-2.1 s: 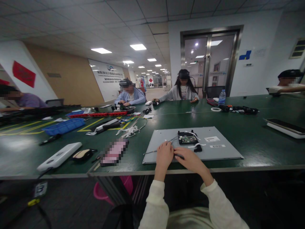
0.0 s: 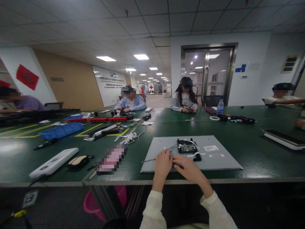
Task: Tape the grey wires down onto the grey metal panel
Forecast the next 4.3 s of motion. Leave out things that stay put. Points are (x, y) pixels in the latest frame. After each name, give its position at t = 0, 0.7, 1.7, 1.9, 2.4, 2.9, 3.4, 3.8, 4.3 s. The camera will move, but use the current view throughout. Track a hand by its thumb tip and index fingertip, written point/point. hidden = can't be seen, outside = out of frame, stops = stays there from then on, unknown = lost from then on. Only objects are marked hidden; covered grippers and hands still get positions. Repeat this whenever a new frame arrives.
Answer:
grey metal panel: (190, 153) (190, 153) (190, 153) (190, 153) (190, 153) (190, 153) (195, 156) (203, 147) (228, 144)
black circuit board assembly with grey wires: (187, 147) (187, 147) (187, 147) (187, 147) (187, 147) (187, 147) (187, 147) (198, 141) (221, 137)
white tape strip: hidden hidden hidden hidden hidden hidden (171, 152) (181, 143) (203, 134)
left hand: (170, 155)/(171, 151) (172, 155)/(172, 151) (174, 155)/(174, 151) (174, 155)/(174, 151) (173, 155)/(174, 150) (172, 156)/(170, 149) (171, 154)/(169, 146) (172, 155)/(172, 149) (174, 157)/(174, 151)
right hand: (176, 166)/(171, 163) (177, 166)/(172, 163) (179, 166)/(174, 164) (179, 166)/(175, 164) (179, 166)/(174, 165) (179, 167)/(175, 163) (178, 171)/(175, 161) (183, 154)/(182, 145) (203, 139)/(206, 135)

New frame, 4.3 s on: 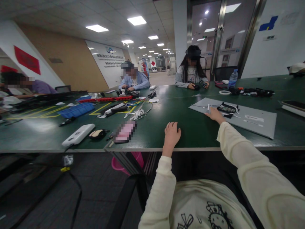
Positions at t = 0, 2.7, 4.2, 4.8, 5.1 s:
grey metal panel: (234, 116) (264, 117) stops
black circuit board assembly with grey wires: (227, 109) (249, 111) (195, 117) (192, 118) (192, 118)
white tape strip: (208, 107) hidden (187, 126) stops
right hand: (207, 113)/(211, 109) (255, 109)/(257, 106) (200, 117)/(202, 108) (217, 111)/(217, 105) (217, 115)/(218, 112)

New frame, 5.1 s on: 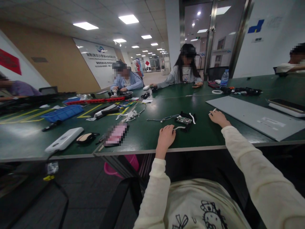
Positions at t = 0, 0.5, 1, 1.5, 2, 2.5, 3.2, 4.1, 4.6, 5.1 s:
white tape strip: (180, 128) (180, 128) (180, 128) (180, 128) (180, 128) (180, 128) (179, 127) (179, 104) (178, 110) (167, 121)
white tape strip: (213, 111) (209, 110) (205, 111) (204, 113) (202, 116) (199, 112) (198, 114) (185, 105) (180, 108) (168, 117)
left hand: (174, 131)/(176, 126) (174, 130)/(176, 127) (174, 130)/(176, 126) (174, 131)/(176, 127) (175, 130)/(176, 127) (175, 131)/(176, 127) (173, 130)/(173, 132) (180, 106)/(180, 105) (177, 110)/(176, 106) unknown
right hand: (210, 115)/(210, 112) (210, 115)/(209, 113) (211, 114)/(208, 112) (207, 115)/(205, 113) (205, 116)/(204, 117) (203, 112)/(201, 112) (202, 115)/(199, 114) (188, 101)/(185, 107) (184, 108)/(184, 111) (171, 120)/(173, 121)

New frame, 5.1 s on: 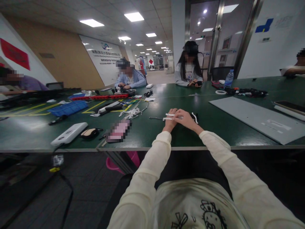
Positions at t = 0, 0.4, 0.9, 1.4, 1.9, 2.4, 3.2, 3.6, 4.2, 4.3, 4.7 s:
grey metal panel: (257, 118) (257, 118) (257, 118) (257, 118) (257, 118) (258, 119) (245, 118) (235, 116) (225, 117) (222, 118) (215, 121)
black circuit board assembly with grey wires: (187, 121) (187, 121) (187, 121) (187, 121) (187, 121) (188, 120) (188, 120) (188, 122) (190, 116) stops
white tape strip: (169, 119) (169, 121) (174, 122) (175, 123) (175, 123) (175, 123) (176, 123) (176, 124) (176, 122) stops
white tape strip: (171, 114) (173, 114) (173, 113) (174, 115) (177, 118) (179, 119) (178, 118) (178, 119) (178, 116) stops
right hand: (174, 118)/(175, 119) (172, 120)/(177, 121) (177, 115)/(177, 115) (176, 117)/(180, 106) (186, 109)/(187, 105) (233, 112)/(240, 112) (221, 114)/(227, 114) (215, 117)/(219, 116) (210, 122)/(211, 117) (209, 122)/(210, 117) (206, 128)/(203, 121)

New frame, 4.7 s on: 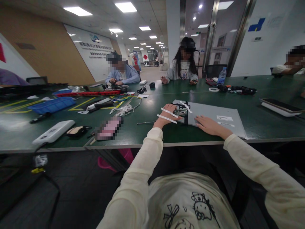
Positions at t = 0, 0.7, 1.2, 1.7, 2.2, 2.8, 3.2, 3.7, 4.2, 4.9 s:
grey metal panel: (205, 119) (192, 120) (187, 122) stops
black circuit board assembly with grey wires: (180, 111) (183, 115) (189, 117) (187, 118) (190, 117) stops
white tape strip: (167, 118) (171, 120) (178, 121) (177, 121) (182, 118) (185, 118) (185, 117) (183, 119) (179, 117) (178, 115)
white tape strip: (170, 113) (173, 115) (180, 115) (179, 116) (182, 112) (186, 113) (186, 113) (184, 113) (191, 106) (191, 110)
left hand: (181, 118)/(177, 111) (185, 121)/(179, 114) (191, 122)/(185, 115) (191, 122)/(184, 115) (191, 113)/(188, 111) (191, 115)/(190, 116) (191, 115)/(190, 116) (190, 113)/(189, 112) (187, 106)/(192, 109) (189, 108)/(189, 110)
right hand: (197, 125)/(195, 119) (208, 119)/(207, 116) (206, 123)/(207, 118) (205, 123)/(205, 120) (193, 111)/(192, 110) (196, 116)/(195, 114) (197, 117)/(196, 116) (191, 113)/(190, 112) (198, 110)/(196, 109) (195, 112)/(194, 113)

